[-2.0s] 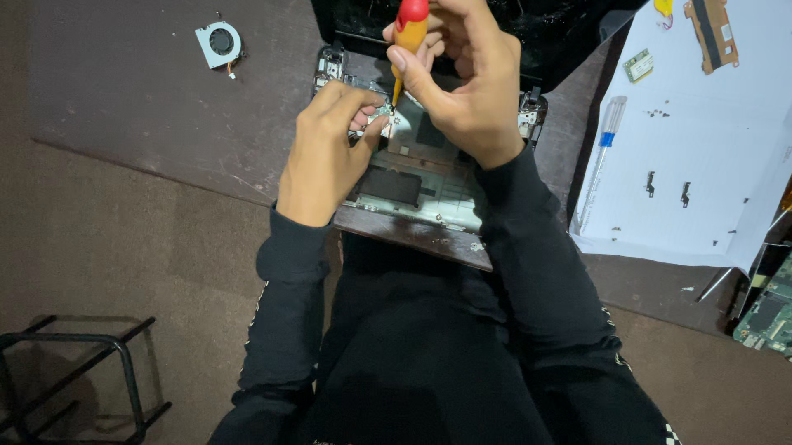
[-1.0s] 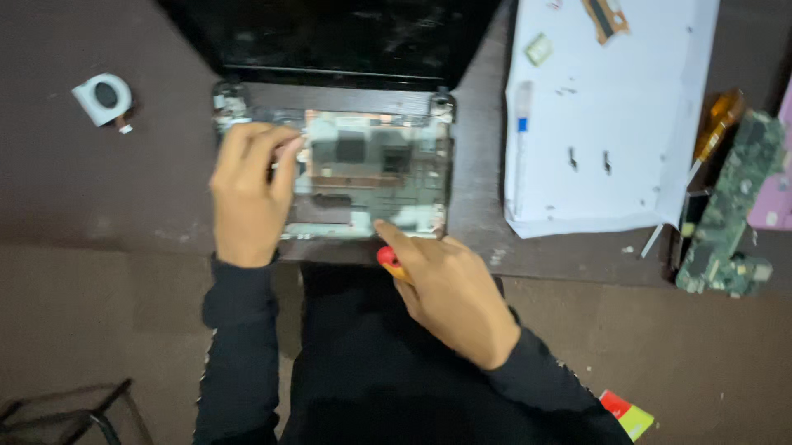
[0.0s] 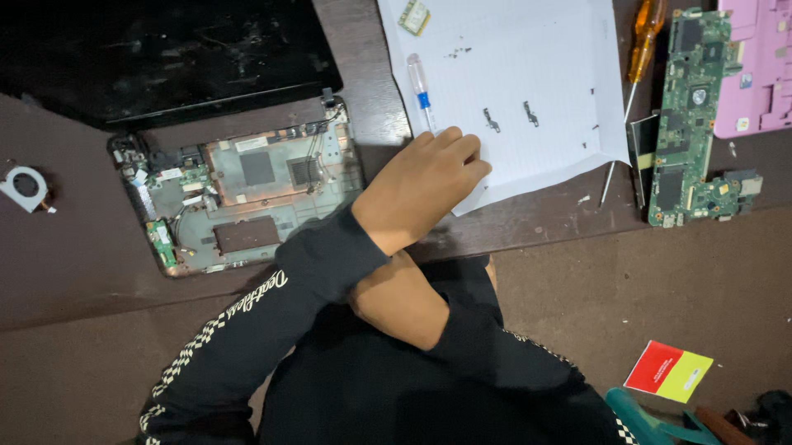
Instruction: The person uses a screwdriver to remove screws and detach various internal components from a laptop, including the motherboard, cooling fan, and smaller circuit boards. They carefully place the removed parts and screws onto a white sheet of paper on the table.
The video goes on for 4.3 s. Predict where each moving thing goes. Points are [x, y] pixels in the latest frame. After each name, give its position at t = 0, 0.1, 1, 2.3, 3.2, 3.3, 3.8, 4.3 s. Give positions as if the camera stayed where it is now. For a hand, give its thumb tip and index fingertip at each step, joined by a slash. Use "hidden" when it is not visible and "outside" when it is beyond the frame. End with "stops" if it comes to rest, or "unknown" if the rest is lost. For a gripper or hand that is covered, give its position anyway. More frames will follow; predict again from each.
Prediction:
yellow screwdriver with red cap: hidden hidden [150, 163] [85, 196] [58, 223] [31, 249] [38, 220] [50, 224]
left hand: [449, 176]/[465, 174] [441, 180]/[460, 167] [170, 216]/[165, 206] [160, 216]/[122, 169] [177, 186]/[157, 211] [160, 209]/[161, 179] [127, 208]/[92, 152] [123, 208]/[102, 196]
right hand: [343, 282]/[362, 283] [352, 300]/[362, 286] [124, 163]/[139, 155] [84, 222]/[61, 163] [47, 221]/[35, 206] [22, 273]/[41, 233] [29, 211]/[6, 203] [46, 235]/[14, 214]

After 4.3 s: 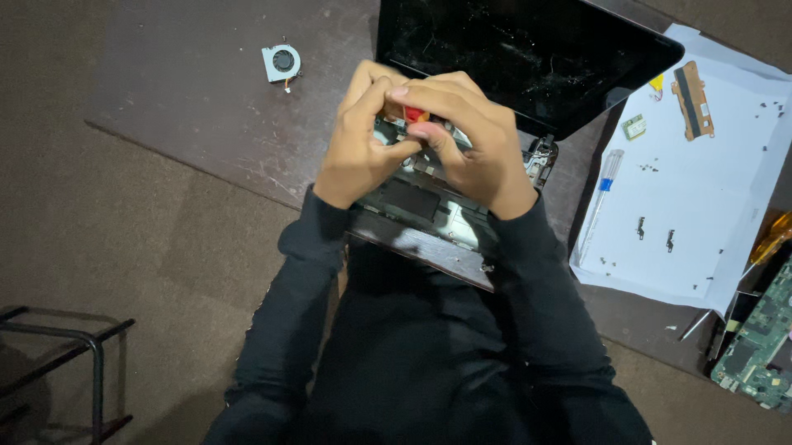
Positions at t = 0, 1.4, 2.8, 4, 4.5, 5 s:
yellow screwdriver with red cap: [416, 115] [448, 113] [446, 93] hidden [444, 266] [443, 235]
left hand: [416, 130]/[410, 113] [433, 149]/[423, 140] [415, 143]/[419, 127] [631, 252]/[621, 261] [405, 134]/[401, 119] [375, 126]/[385, 110]
right hand: [411, 120]/[397, 94] [396, 135]/[439, 66] [441, 104]/[429, 76] [450, 285]/[450, 298] [454, 285]/[447, 238] [443, 252]/[449, 244]

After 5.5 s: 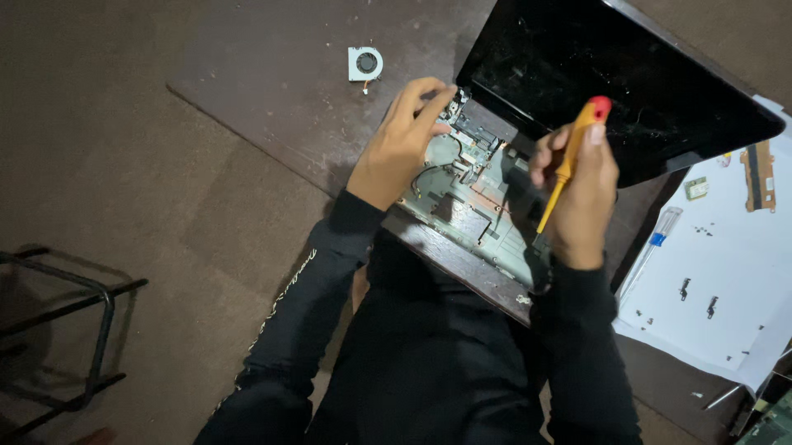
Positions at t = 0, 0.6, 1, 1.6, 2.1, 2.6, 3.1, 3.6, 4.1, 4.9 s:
yellow screwdriver with red cap: [574, 151] [539, 156] [532, 155] [560, 152] [563, 149] [554, 146] [550, 145] [500, 99] [499, 103] [504, 104]
short white ribbon cable: hidden [455, 90] [259, 20] hidden hidden hidden hidden hidden hidden hidden
left hand: [445, 121]/[454, 95] [447, 97]/[453, 88] [257, 28]/[255, 27] [225, 37]/[227, 22] [236, 42]/[232, 40] [271, 55]/[276, 42] [460, 141]/[479, 131] [460, 136]/[471, 107] [488, 135]/[495, 121] [495, 130]/[496, 132]
right hand: [597, 130]/[557, 148] [554, 134]/[524, 153] [550, 135]/[521, 145] [540, 140]/[555, 135] [541, 140]/[555, 131] [532, 137]/[548, 126] [528, 137]/[543, 126] [468, 109]/[516, 61] [468, 143]/[502, 61] [509, 104]/[506, 46]

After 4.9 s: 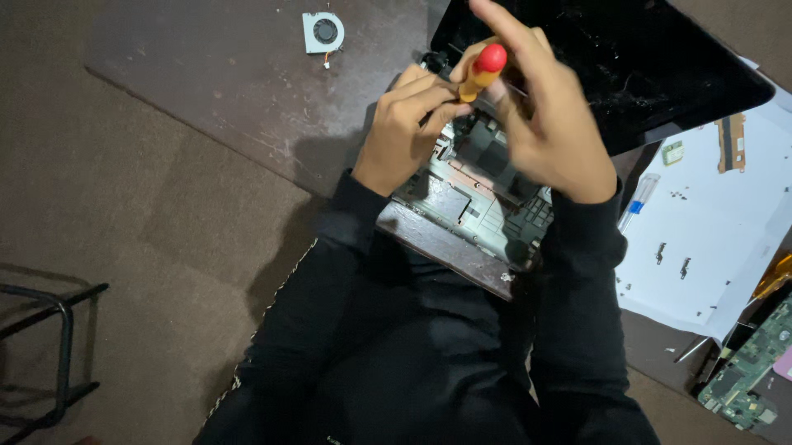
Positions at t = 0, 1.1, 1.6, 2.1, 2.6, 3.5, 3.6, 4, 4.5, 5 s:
yellow screwdriver with red cap: [479, 77] [503, 80] [527, 77] [533, 79] [496, 74] [517, 82] [507, 78] [506, 71] [527, 62] [579, 90]
left hand: [469, 105]/[470, 107] [468, 106]/[463, 103] [445, 120]/[457, 109] [445, 112]/[455, 115] [437, 117]/[454, 120] [466, 108]/[455, 115] [463, 112]/[472, 95] [463, 109]/[470, 94] [451, 111]/[455, 108] [455, 113]/[455, 120]
right hand: [484, 76]/[479, 6] [470, 108]/[481, 46] [507, 79]/[527, 63] [515, 82]/[530, 63] [505, 85]/[519, 31] [464, 82]/[488, 39] [460, 84]/[526, 38] [461, 81]/[522, 23] [488, 73]/[541, 49] [562, 92]/[576, 63]

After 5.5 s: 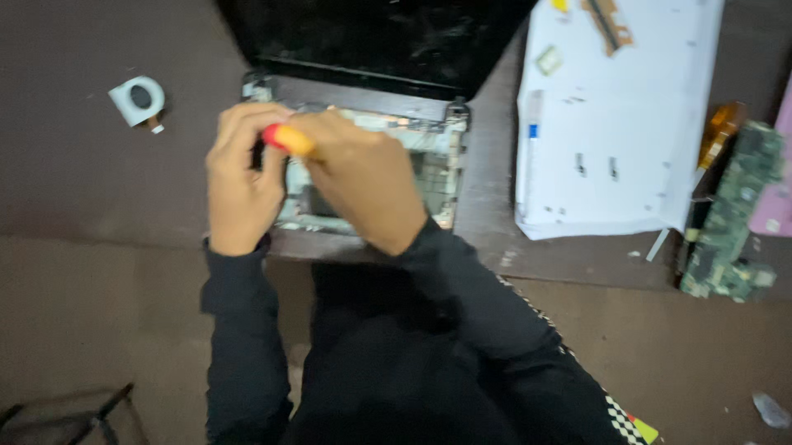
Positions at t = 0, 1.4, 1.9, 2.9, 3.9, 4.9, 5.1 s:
yellow screwdriver with red cap: [292, 141] [620, 202] [606, 219] [633, 204] [346, 166] [477, 229] [511, 241]
narrow green circuit board with ports: [298, 136] [298, 136] [298, 136] [298, 136] [318, 152] [434, 204] [464, 211]
left hand: [275, 135]/[289, 125] [280, 129]/[293, 113] [270, 128]/[291, 112] [260, 149]/[278, 116] [289, 153]/[292, 133] [244, 126]/[230, 97] [252, 126]/[240, 103]
right hand: [310, 139]/[290, 124] [598, 193]/[604, 197] [582, 217]/[583, 210] [614, 205]/[613, 193] [354, 177]/[324, 147] [449, 223]/[455, 189] [466, 251]/[482, 210]

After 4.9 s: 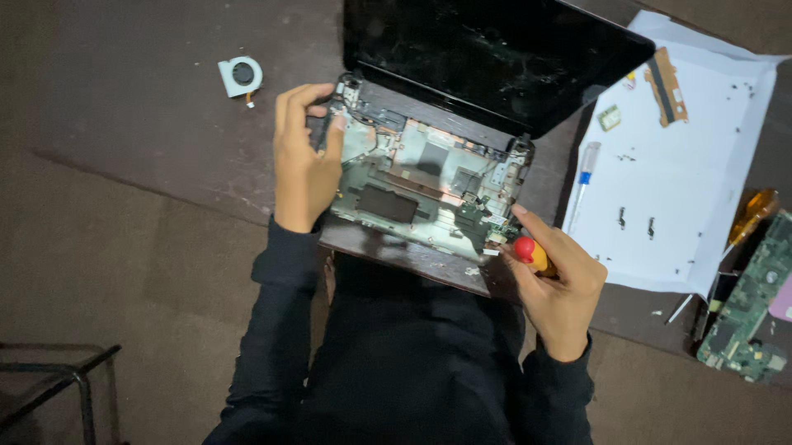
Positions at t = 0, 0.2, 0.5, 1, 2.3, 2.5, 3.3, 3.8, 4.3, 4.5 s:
yellow screwdriver with red cap: [532, 255] [555, 273] [545, 335] [554, 320] [558, 282] [626, 269] [506, 250] [440, 240] [432, 231] [370, 160]
narrow green circuit board with ports: [490, 225] [511, 238] [588, 262] [572, 260] [515, 244] [572, 225] [669, 189] stops
left hand: [336, 118]/[332, 91] [341, 120]/[337, 97] [339, 124]/[337, 104] [339, 122]/[338, 107] [351, 118]/[349, 107] [347, 121]/[351, 107] [307, 115]/[320, 104] [296, 149]/[308, 123] [310, 198]/[307, 195] [313, 198]/[303, 193]
right hand: [504, 244]/[519, 214] [509, 275]/[532, 240] [607, 315]/[551, 284] [599, 305]/[550, 282] [537, 275]/[550, 248] [602, 265]/[611, 232] [688, 222]/[671, 218] [426, 249]/[431, 233] [420, 241]/[433, 252] [340, 177]/[343, 165]

